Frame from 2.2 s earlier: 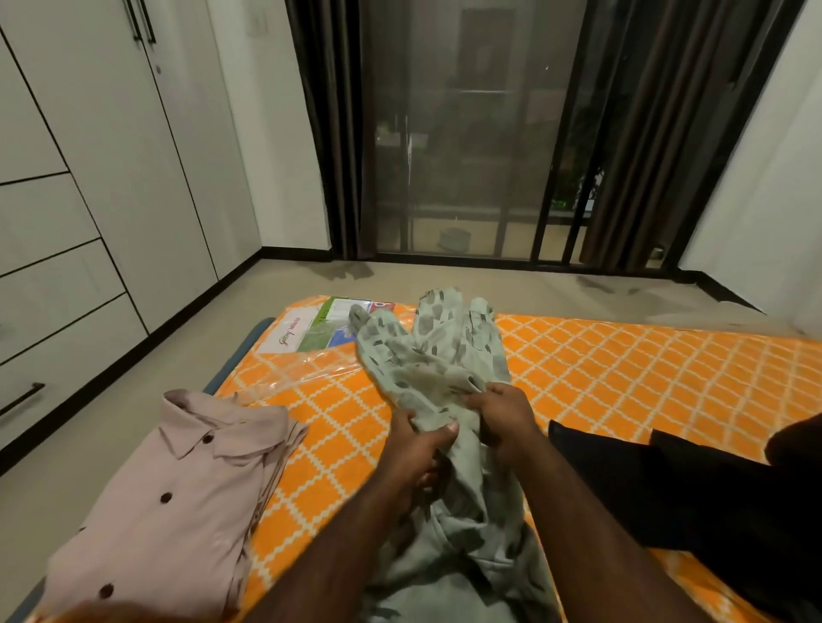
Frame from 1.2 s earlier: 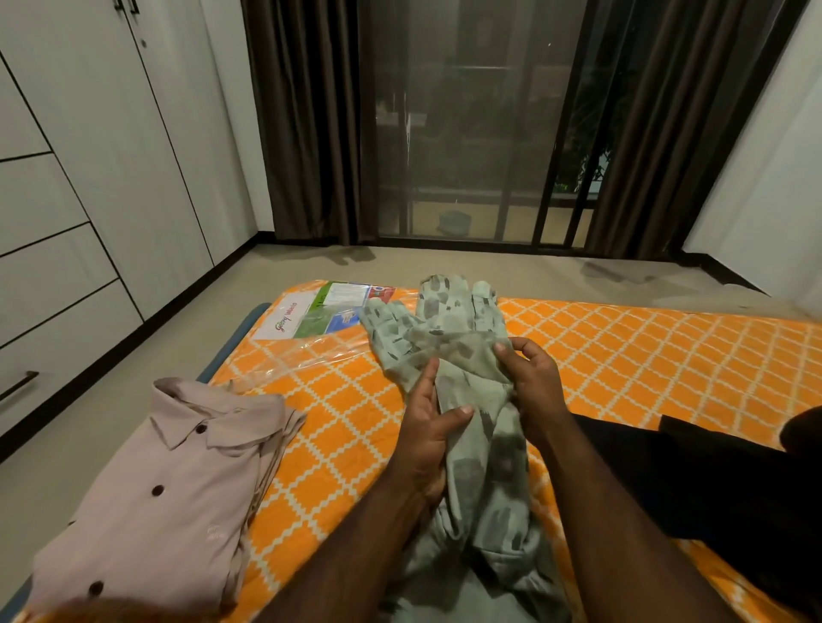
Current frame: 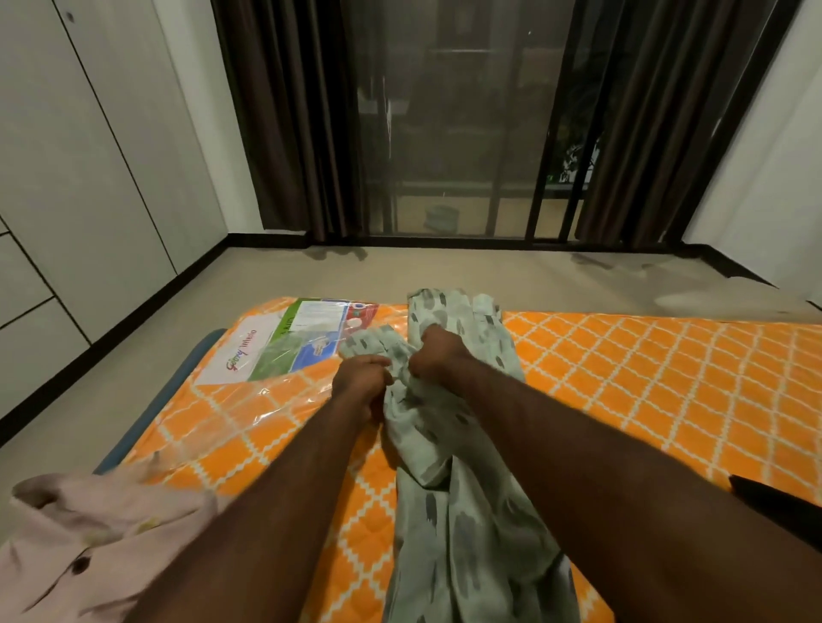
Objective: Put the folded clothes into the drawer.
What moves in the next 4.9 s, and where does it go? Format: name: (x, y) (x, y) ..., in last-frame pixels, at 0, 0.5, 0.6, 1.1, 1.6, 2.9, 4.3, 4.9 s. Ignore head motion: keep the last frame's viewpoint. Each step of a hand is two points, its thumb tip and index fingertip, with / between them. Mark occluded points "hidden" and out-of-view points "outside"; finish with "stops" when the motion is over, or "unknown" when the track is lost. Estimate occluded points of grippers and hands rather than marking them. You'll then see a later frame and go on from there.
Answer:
green patterned shirt: (465, 495) (475, 499) (475, 480) (471, 494) (473, 533) (492, 616) (475, 569) (474, 616)
left hand: (386, 380)/(393, 361) (432, 317)/(420, 273) (445, 305)/(425, 253) (435, 356)/(419, 333) (444, 490)/(447, 480) outside outside/(348, 578) outside
right hand: (413, 362)/(423, 346) (470, 315)/(451, 281) (473, 297)/(462, 257) (465, 346)/(467, 347) (490, 458)/(509, 433) outside outside/(501, 596) outside

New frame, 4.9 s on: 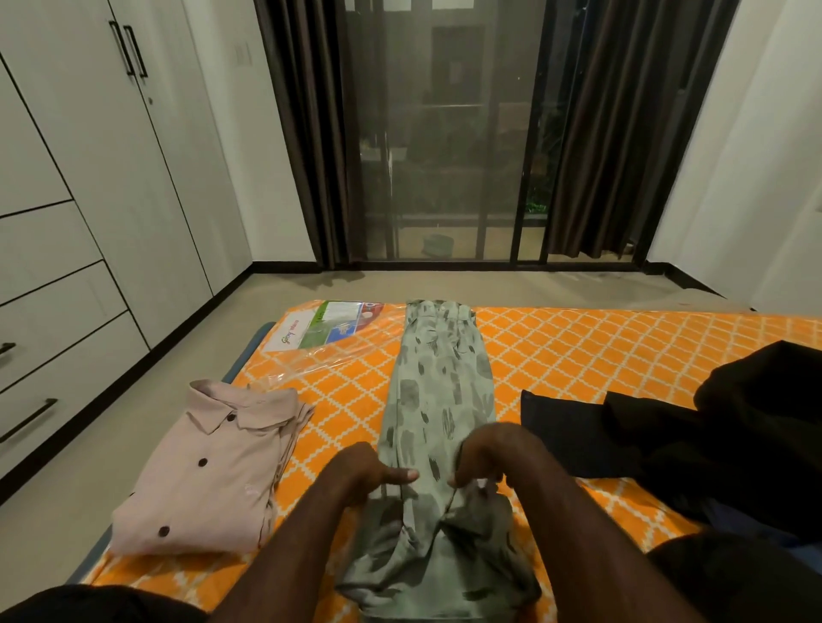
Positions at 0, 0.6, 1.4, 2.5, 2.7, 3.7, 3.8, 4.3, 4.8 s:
green patterned shirt: (437, 437) (439, 406) (438, 377) (435, 479) (429, 485) (427, 488) (426, 483) (428, 444) (444, 403)
left hand: (421, 474)/(379, 483) (413, 336)/(397, 341) (413, 325)/(420, 300) (362, 496)/(405, 462) (357, 530)/(406, 483) (351, 543)/(379, 536) (359, 521)/(377, 508) (367, 395)/(379, 391) (399, 345)/(401, 351)
right hand: (447, 477)/(471, 467) (458, 327)/(477, 331) (457, 319)/(457, 291) (509, 502)/(439, 457) (522, 551)/(440, 489) (486, 541)/(465, 530) (485, 525)/(468, 523) (482, 410)/(472, 410) (487, 359)/(487, 353)

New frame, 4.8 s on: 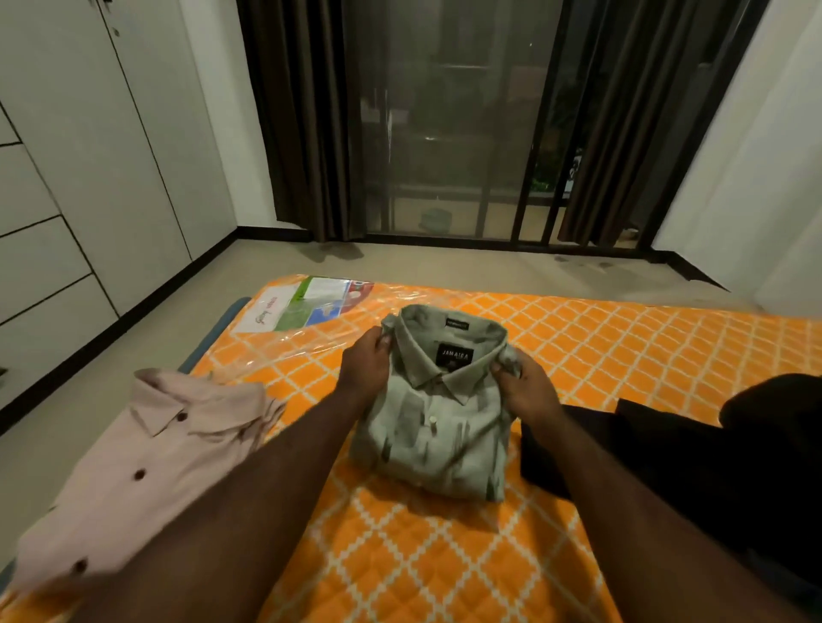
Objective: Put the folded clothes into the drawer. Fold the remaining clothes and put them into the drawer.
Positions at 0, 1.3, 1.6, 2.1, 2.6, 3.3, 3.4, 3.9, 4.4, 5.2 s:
green patterned shirt: (437, 411) (161, 439) (162, 467) (169, 458) (161, 462) (135, 467) stops
black trousers: (732, 462) (732, 462) (732, 462) (732, 462) (732, 462) (732, 462) (732, 462) outside outside (491, 440)
left hand: (386, 337)/(389, 344) (86, 367)/(102, 365) (128, 424)/(130, 448) (124, 430)/(128, 428) (101, 404)/(82, 400) (512, 439)/(495, 427) (549, 447)/(533, 431) (627, 428)/(608, 422) (662, 432)/(664, 409) (300, 395)/(320, 380)
right hand: (489, 360)/(489, 352) (216, 373)/(236, 359) (193, 424)/(264, 397) (192, 430)/(218, 434) (230, 419)/(234, 436) (579, 389)/(569, 397) (609, 426)/(612, 440) (708, 444)/(755, 416) (716, 410)/(713, 397) (542, 415)/(549, 370)

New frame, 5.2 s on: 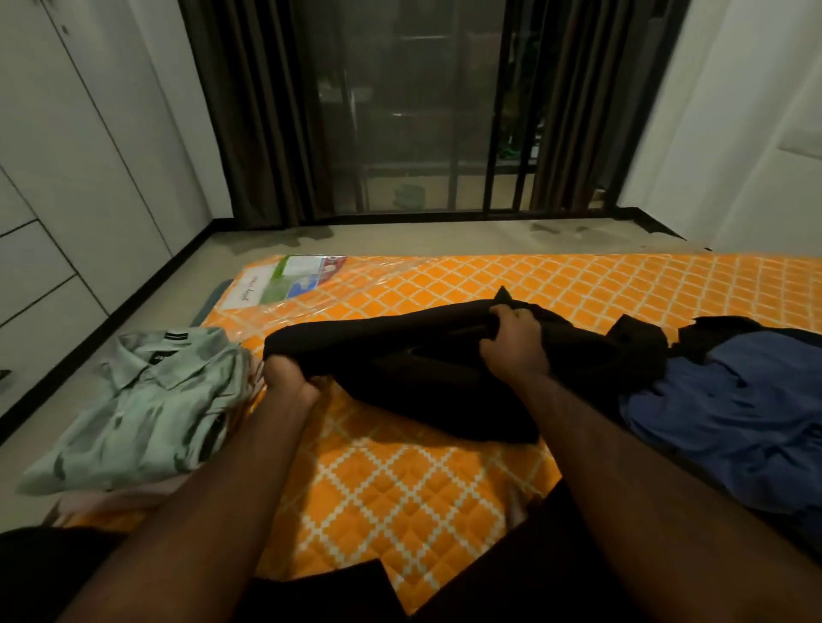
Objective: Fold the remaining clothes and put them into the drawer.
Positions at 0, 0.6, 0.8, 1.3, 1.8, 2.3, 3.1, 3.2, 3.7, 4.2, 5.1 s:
black trousers: (450, 366) (416, 383) (411, 379) (409, 376) (397, 390) (395, 394) (394, 379) (388, 376) (382, 375) (383, 372) (371, 310)
left hand: (290, 344)/(306, 333) (364, 364)/(366, 328) (353, 371)/(361, 342) (394, 390)/(365, 382) (374, 378)/(373, 378) (373, 364)/(358, 327) (353, 354)/(350, 343) (340, 343)/(342, 333) (308, 343)/(320, 332) (383, 355)/(411, 369) (340, 211)/(335, 215)
right hand: (489, 342)/(494, 307) (447, 365)/(437, 350) (387, 404)/(376, 383) (461, 321)/(443, 309) (397, 348)/(387, 311) (384, 374)/(376, 326) (392, 365)/(402, 333) (386, 373)/(402, 349) (423, 361)/(386, 345) (422, 323)/(407, 304) (410, 266)/(403, 265)

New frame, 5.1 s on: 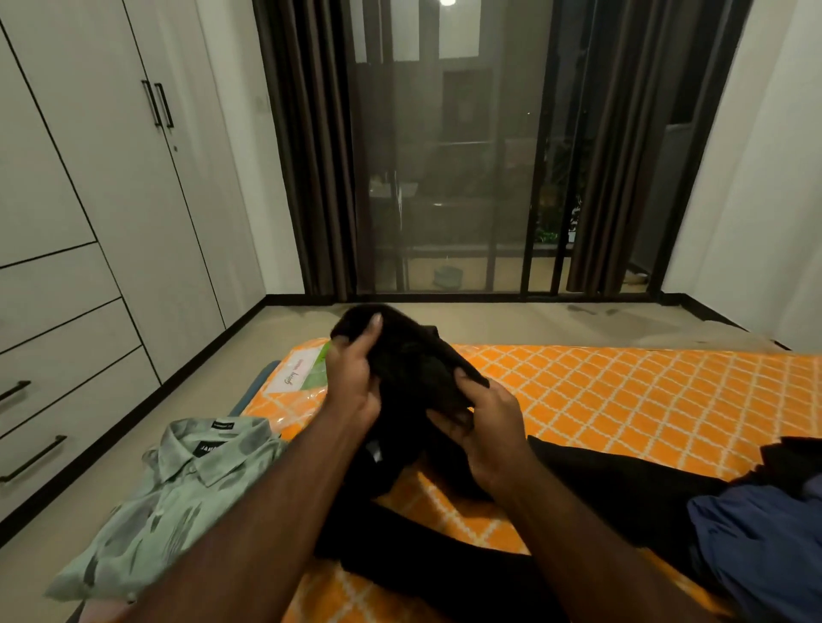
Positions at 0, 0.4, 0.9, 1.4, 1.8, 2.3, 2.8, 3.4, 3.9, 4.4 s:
black trousers: (411, 417) (438, 479) (417, 493) (424, 491) (426, 493) (427, 502) (427, 502) (428, 501) (416, 527) (411, 526)
left hand: (386, 320)/(381, 321) (414, 473)/(400, 442) (377, 499)/(377, 451) (377, 476)/(378, 477) (363, 490)/(367, 470) (340, 452)/(359, 460) (351, 453)/(342, 460) (354, 473)/(342, 435) (366, 435)/(354, 415) (350, 488)/(351, 487)
right hand: (453, 375)/(446, 373) (489, 468)/(491, 460) (439, 494)/(428, 478) (467, 437)/(461, 414) (477, 448)/(449, 425) (463, 434)/(452, 425) (458, 441)/(437, 429) (485, 404)/(486, 395) (398, 477)/(376, 476) (419, 466)/(395, 479)

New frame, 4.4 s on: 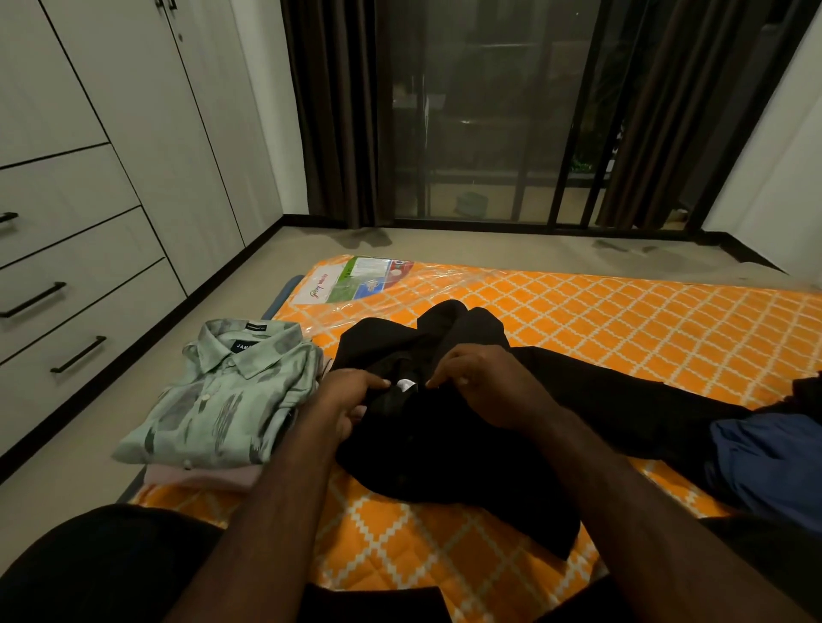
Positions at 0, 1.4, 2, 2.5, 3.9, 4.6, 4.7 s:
left hand: (383, 388)/(385, 388) (405, 371)/(416, 324) (426, 362)/(433, 355) (419, 369)/(436, 356) (431, 374)/(431, 372) stops
right hand: (454, 371)/(430, 381) (456, 380)/(433, 376) (444, 376)/(434, 366) (456, 362)/(460, 354) (448, 397)/(436, 388) (446, 395)/(443, 380) (446, 393)/(444, 378)

